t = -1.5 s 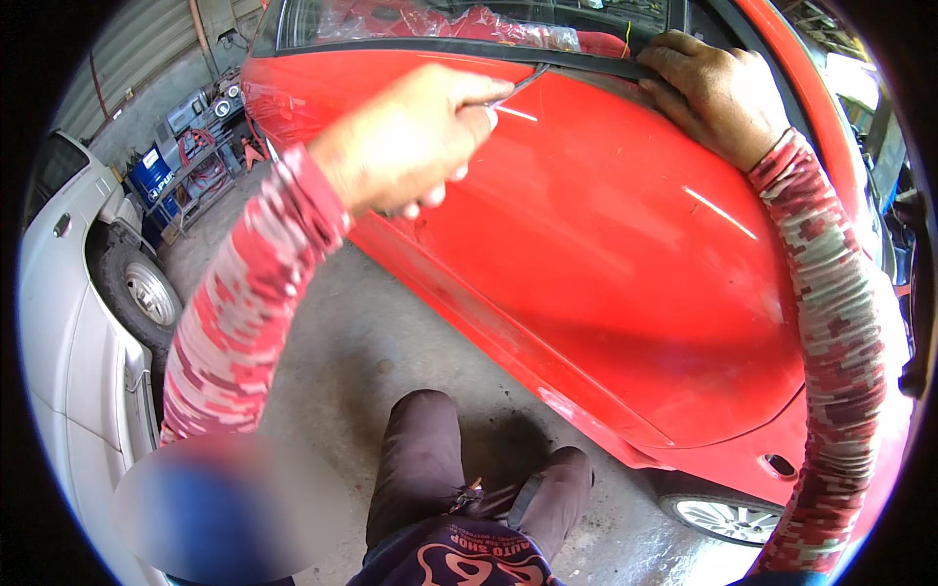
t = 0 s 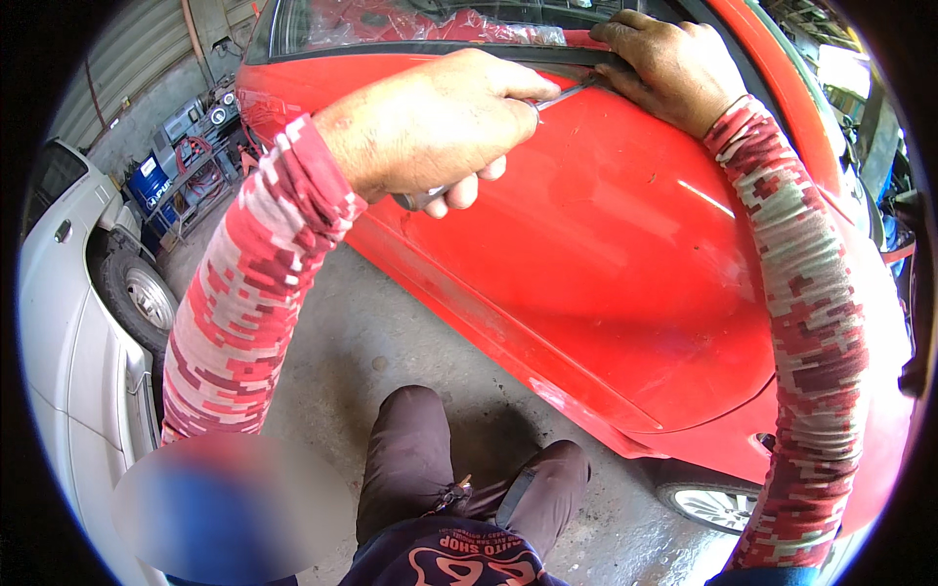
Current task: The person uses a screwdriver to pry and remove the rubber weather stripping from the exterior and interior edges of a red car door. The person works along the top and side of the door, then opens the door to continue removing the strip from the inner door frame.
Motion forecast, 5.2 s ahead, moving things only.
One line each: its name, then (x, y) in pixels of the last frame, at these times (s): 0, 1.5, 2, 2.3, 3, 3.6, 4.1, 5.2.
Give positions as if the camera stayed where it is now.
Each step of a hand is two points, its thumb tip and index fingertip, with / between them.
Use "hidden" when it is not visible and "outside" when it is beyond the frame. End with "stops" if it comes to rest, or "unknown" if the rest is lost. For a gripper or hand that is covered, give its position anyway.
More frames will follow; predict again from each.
screwdriver with amber handle and bent tip: (531, 113) (556, 116) (558, 97) (564, 89) (537, 99) (458, 94) (480, 92) (461, 96)
black rubber weather strip: (491, 51) (477, 53) (466, 51) (460, 48) (452, 46) (447, 46) (435, 46) (423, 44)
left hand: (534, 119)/(549, 97) (563, 134)/(558, 89) (565, 132)/(562, 86) (567, 126)/(562, 83) (538, 144)/(538, 92) (467, 102)/(473, 82) (491, 107)/(486, 73) (464, 104)/(473, 80)
right hand: (613, 73)/(612, 41) (610, 72)/(597, 24) (612, 63)/(611, 37) (609, 47)/(603, 25) (606, 45)/(616, 31) (607, 46)/(620, 28) (606, 42)/(613, 16) (543, 54)/(551, 26)

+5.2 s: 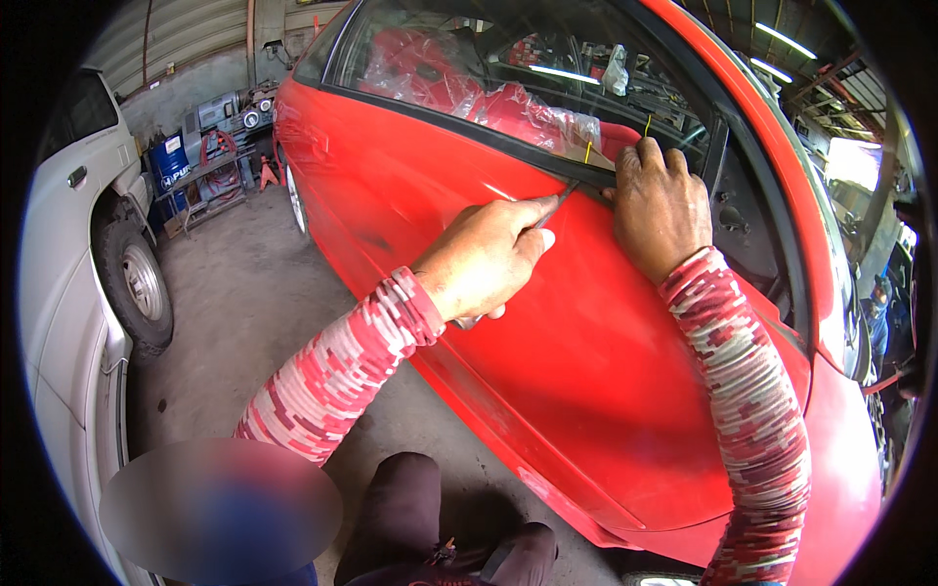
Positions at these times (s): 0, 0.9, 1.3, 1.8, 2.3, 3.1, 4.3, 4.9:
screwdriver with amber handle and bent tip: (539, 220) (514, 212) (529, 220) (541, 231) (493, 223) (455, 186) (270, 394) (215, 349)
black rubber weather strip: (506, 144) (508, 135) (504, 132) (497, 128) (495, 126) (482, 129) (454, 192) (454, 214)
left hand: (546, 234)/(550, 201) (491, 226)/(510, 202) (520, 226)/(531, 200) (533, 251)/(538, 217) (483, 231)/(492, 202) (440, 193)/(451, 179) (244, 380)/(267, 416) (196, 338)/(195, 369)
right hand: (616, 187)/(630, 161) (615, 182)/(632, 162) (615, 175)/(634, 156) (614, 168)/(638, 149) (618, 160)/(635, 136) (613, 158)/(631, 147) (646, 241)/(641, 215) (617, 293)/(621, 273)

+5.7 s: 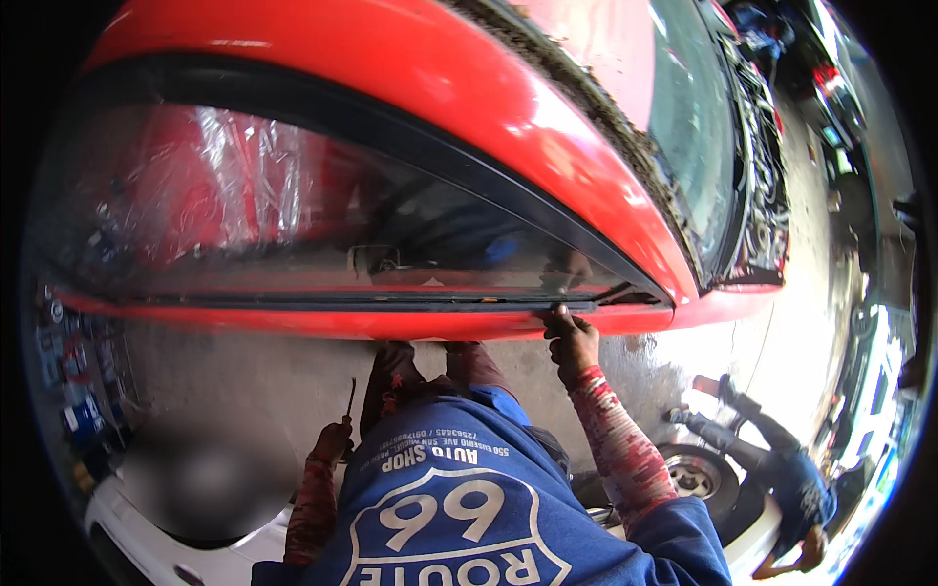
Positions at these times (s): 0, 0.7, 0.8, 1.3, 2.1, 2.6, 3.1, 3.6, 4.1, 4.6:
screwdriver with amber handle and bent tip: (347, 416) hidden hidden hidden (250, 382) (373, 359) (456, 323) (473, 319) (460, 324) (456, 312)
left hand: (350, 418)/(350, 438) (282, 397)/(281, 412) (279, 397)/(279, 413) (272, 392)/(271, 405) (240, 385)/(233, 391) (342, 369)/(360, 346) (437, 332)/(458, 312) (440, 353)/(464, 315) (435, 345)/(455, 318) (422, 332)/(450, 310)
right hand: (563, 302)/(545, 318) (662, 356)/(661, 365) (636, 335)/(642, 351) (610, 304)/(615, 321) (516, 314)/(566, 309) (531, 329)/(582, 317) (538, 338)/(575, 306) (542, 341)/(574, 306) stops

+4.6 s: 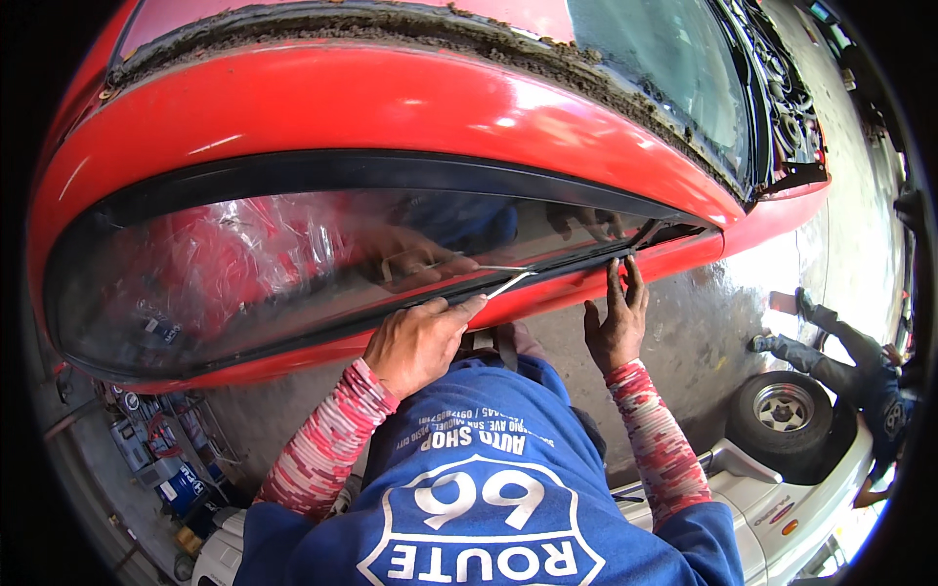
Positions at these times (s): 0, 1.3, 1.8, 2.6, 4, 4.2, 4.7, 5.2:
screwdriver with amber handle and bent tip: (485, 299) (390, 399) (400, 450) hidden (244, 437) (227, 423) hidden hidden
black rubber weather strip: (454, 294) (454, 294) (454, 294) (454, 294) (454, 294) (454, 294) (454, 294) (468, 273)
red car door with window: (440, 293) (440, 293) (440, 293) (440, 293) (440, 293) (440, 293) (440, 293) (414, 306)
left hand: (455, 327)/(478, 299) (391, 407)/(388, 405) (401, 446)/(407, 466) (400, 505)/(408, 507) (244, 436)/(249, 442) (227, 423)/(231, 429) (237, 414)/(241, 418) (237, 408)/(242, 412)
right hand: (594, 306)/(616, 257) (663, 268)/(654, 279) (592, 247)/(607, 263) (211, 357)/(229, 362) (243, 379)/(258, 381) (270, 371)/(293, 369) (294, 359)/(309, 345) (290, 370)/(297, 373)

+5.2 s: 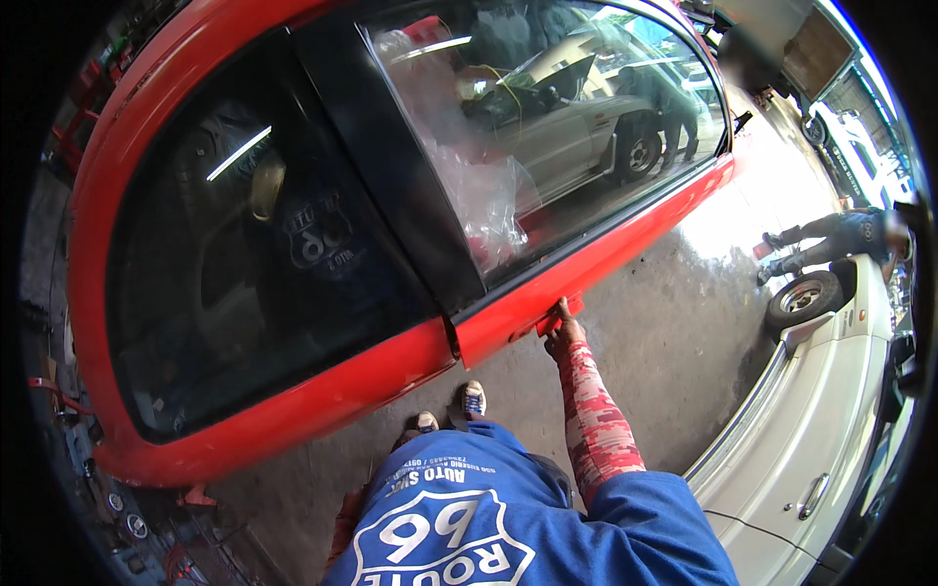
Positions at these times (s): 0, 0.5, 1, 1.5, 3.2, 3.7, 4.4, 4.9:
screwdriver with amber handle and bent tip: hidden hidden (333, 459) hidden (550, 350) (540, 279) (532, 298) (528, 309)
black rubber weather strip: (652, 196) (679, 252) (658, 323) (663, 349) hidden hidden hidden hidden
red car door with window: (633, 223) (658, 284) (577, 406) (598, 416) (723, 331) (829, 325) (770, 308) (761, 348)
left hand: (371, 482)/(373, 490) (339, 464)/(339, 471) (337, 462)/(337, 472) (350, 498)/(346, 503) (541, 360)/(540, 349) (535, 290)/(533, 292) (528, 308)/(524, 312) (526, 316)/(520, 322)
right hand: (565, 294)/(558, 310) (623, 358)/(615, 369) (552, 496)/(623, 385) (670, 544)/(698, 502) unknown

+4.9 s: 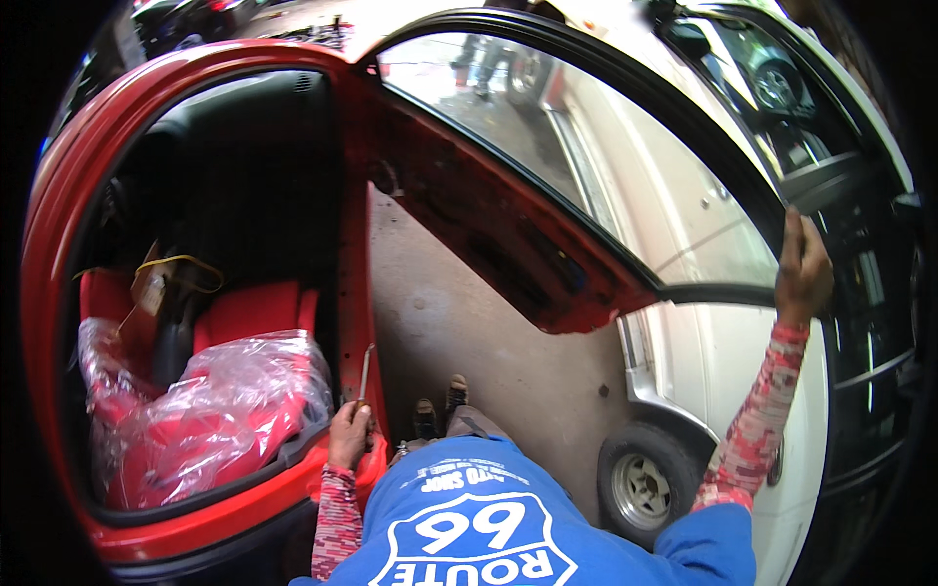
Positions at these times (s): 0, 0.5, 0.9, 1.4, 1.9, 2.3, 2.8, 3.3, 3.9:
screwdriver with amber handle and bent tip: (361, 400) (361, 393) (371, 403) (374, 403) (379, 404) (384, 404) (383, 408) stops
red car door with window: (535, 198) (584, 208) (572, 209) (534, 194) stops
left hand: (365, 406)/(370, 411) (365, 402)/(366, 402) (376, 409)/(376, 410) (379, 410)/(379, 410) (384, 412)/(382, 412) (386, 413)/(384, 412) (388, 417)/(386, 415) stops
right hand: (793, 211)/(789, 217) (790, 190)/(785, 218) (791, 194)/(788, 211) (791, 198)/(791, 210) (792, 199)/(793, 209) (794, 197)/(796, 204) stops

